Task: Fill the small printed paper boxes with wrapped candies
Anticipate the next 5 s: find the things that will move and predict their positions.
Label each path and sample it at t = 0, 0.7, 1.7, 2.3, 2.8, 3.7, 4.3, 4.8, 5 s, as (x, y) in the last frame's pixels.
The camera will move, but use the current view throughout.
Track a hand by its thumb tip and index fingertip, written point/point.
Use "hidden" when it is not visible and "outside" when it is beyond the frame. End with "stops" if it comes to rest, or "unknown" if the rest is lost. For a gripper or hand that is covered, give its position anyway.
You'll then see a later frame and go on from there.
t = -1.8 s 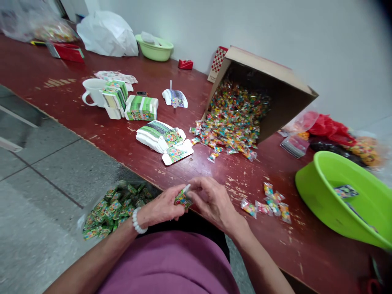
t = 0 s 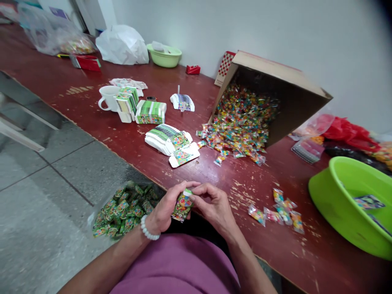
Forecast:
green printed paper box: (182, 206) (179, 205) (101, 200) hidden hidden hidden hidden hidden hidden
green printed paper box: (184, 154) (184, 154) (184, 154) (184, 154) (185, 155) (201, 189) (199, 189) (200, 183) (202, 187)
left hand: (188, 182)/(199, 184) (187, 187)/(197, 184) (105, 189)/(110, 189) (153, 165)/(155, 159) (187, 167)/(179, 155) (201, 192)/(199, 186) (203, 205)/(207, 209) (212, 195)/(207, 195) (206, 190)/(200, 176)
right hand: (190, 196)/(192, 198) (189, 198)/(187, 198) (203, 195)/(205, 190) (204, 195)/(204, 191) (204, 194)/(202, 193) (213, 181)/(211, 178) (208, 185)/(206, 169) (209, 182)/(204, 186) (210, 181)/(206, 176)

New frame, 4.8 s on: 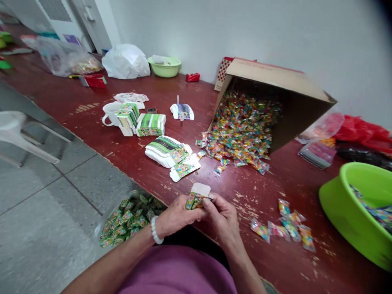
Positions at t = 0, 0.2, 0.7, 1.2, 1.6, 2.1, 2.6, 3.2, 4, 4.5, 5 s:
green printed paper box: (197, 200) (199, 205) (194, 214) (193, 213) (190, 213) (188, 214) (189, 215) (186, 199) (180, 202) (183, 198) (198, 206)
wrapped colorful candy packet: (222, 167) (222, 167) (222, 167) (222, 167) (222, 167) (222, 167) (222, 167) (219, 168) (219, 188) (211, 192) hidden
left hand: (208, 213)/(204, 213) (202, 207)/(196, 192) (198, 204)/(199, 197) (199, 199)/(197, 192) (194, 187)/(208, 195) (195, 188)/(201, 220) (196, 191)/(207, 210) (192, 191)/(191, 186) (181, 206)/(182, 202) (190, 202)/(193, 197) (201, 215)/(205, 208)
right hand: (205, 199)/(200, 203) (205, 198)/(203, 191) (207, 199)/(205, 202) (204, 198)/(203, 200) (200, 198)/(197, 199) (198, 198)/(196, 201) (199, 198)/(198, 205) (212, 176)/(211, 171) (217, 189)/(219, 189) (216, 194)/(216, 186) (209, 201)/(205, 195)

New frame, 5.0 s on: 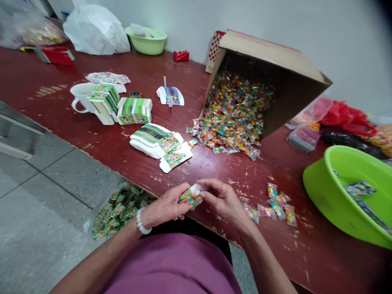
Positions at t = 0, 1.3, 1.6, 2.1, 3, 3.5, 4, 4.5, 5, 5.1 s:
green printed paper box: (190, 198) (183, 202) (180, 202) (176, 202) (103, 200) hidden hidden hidden hidden hidden
green printed paper box: (176, 158) (176, 158) (176, 158) (176, 158) (176, 158) (173, 162) (167, 201) (169, 209) (171, 204) (172, 206)
left hand: (194, 206)/(197, 199) (186, 181)/(191, 179) (186, 181)/(195, 181) (184, 183)/(194, 182) (111, 195)/(110, 190) (129, 185)/(131, 178) (165, 194)/(178, 190) (165, 216)/(190, 214) (173, 208)/(187, 219) (173, 210)/(187, 222)
right hand: (201, 192)/(197, 186) (191, 191)/(190, 188) (191, 192)/(188, 195) (186, 195)/(184, 195) (187, 165)/(191, 159) (184, 157)/(189, 156) (183, 177)/(186, 180) (181, 183)/(182, 184) (181, 197)/(181, 189) (181, 200)/(181, 194)

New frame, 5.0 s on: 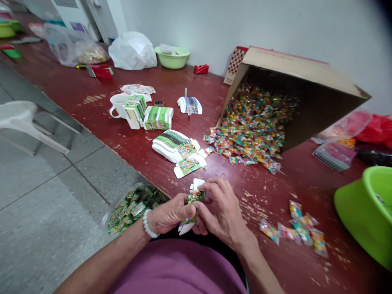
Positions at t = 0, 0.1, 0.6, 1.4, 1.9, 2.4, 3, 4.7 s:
green printed paper box: (192, 207) (192, 208) (191, 216) (196, 203) (201, 199) (200, 212) (197, 208) hidden
wrapped colorful candy packet: (236, 160) (236, 160) (236, 160) (236, 160) (236, 160) (236, 160) (236, 160) (228, 183)
left hand: (196, 210)/(206, 225) (196, 212)/(206, 227) (200, 215)/(203, 222) (209, 207)/(205, 212) (200, 197)/(197, 181) (205, 200)/(202, 198) (199, 184)/(212, 193) unknown
right hand: (200, 201)/(201, 193) (200, 204)/(201, 198) (204, 213)/(206, 214) (208, 196)/(206, 202) (211, 193)/(210, 185) (210, 196)/(210, 189) (207, 195)/(206, 197) (233, 180)/(235, 176)

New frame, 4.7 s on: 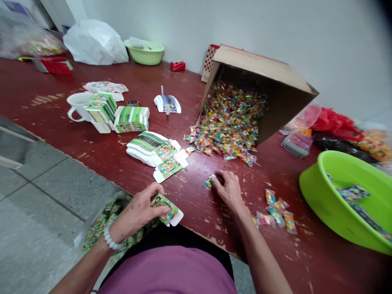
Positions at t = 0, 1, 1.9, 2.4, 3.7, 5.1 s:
green printed paper box: hidden (178, 208) (174, 211) (173, 214) (171, 219) hidden
right hand: (214, 179)/(216, 174) (215, 180)/(219, 179) (183, 203)/(185, 203) (182, 206)/(181, 206) (169, 233)/(175, 204) (176, 193)/(174, 188)

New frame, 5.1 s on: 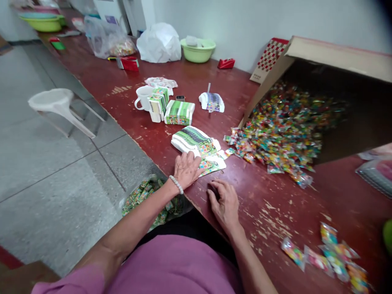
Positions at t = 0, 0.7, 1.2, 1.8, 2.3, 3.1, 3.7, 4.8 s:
green printed paper box: (208, 166) (212, 181) (220, 199) (221, 204) (221, 203) (230, 210) (229, 218) (224, 203)
left hand: (205, 168)/(200, 162) (207, 183)/(198, 184) (215, 198)/(225, 200) (219, 207)/(226, 207) (221, 207)/(230, 203) (227, 224)/(236, 211) (231, 237)/(240, 223) (239, 214)/(232, 216)
right hand: (211, 190)/(210, 185) (227, 182)/(226, 176) (232, 193)/(225, 184) (230, 201)/(225, 185) (225, 205)/(231, 193) (234, 213)/(239, 219) (232, 224)/(231, 229) unknown

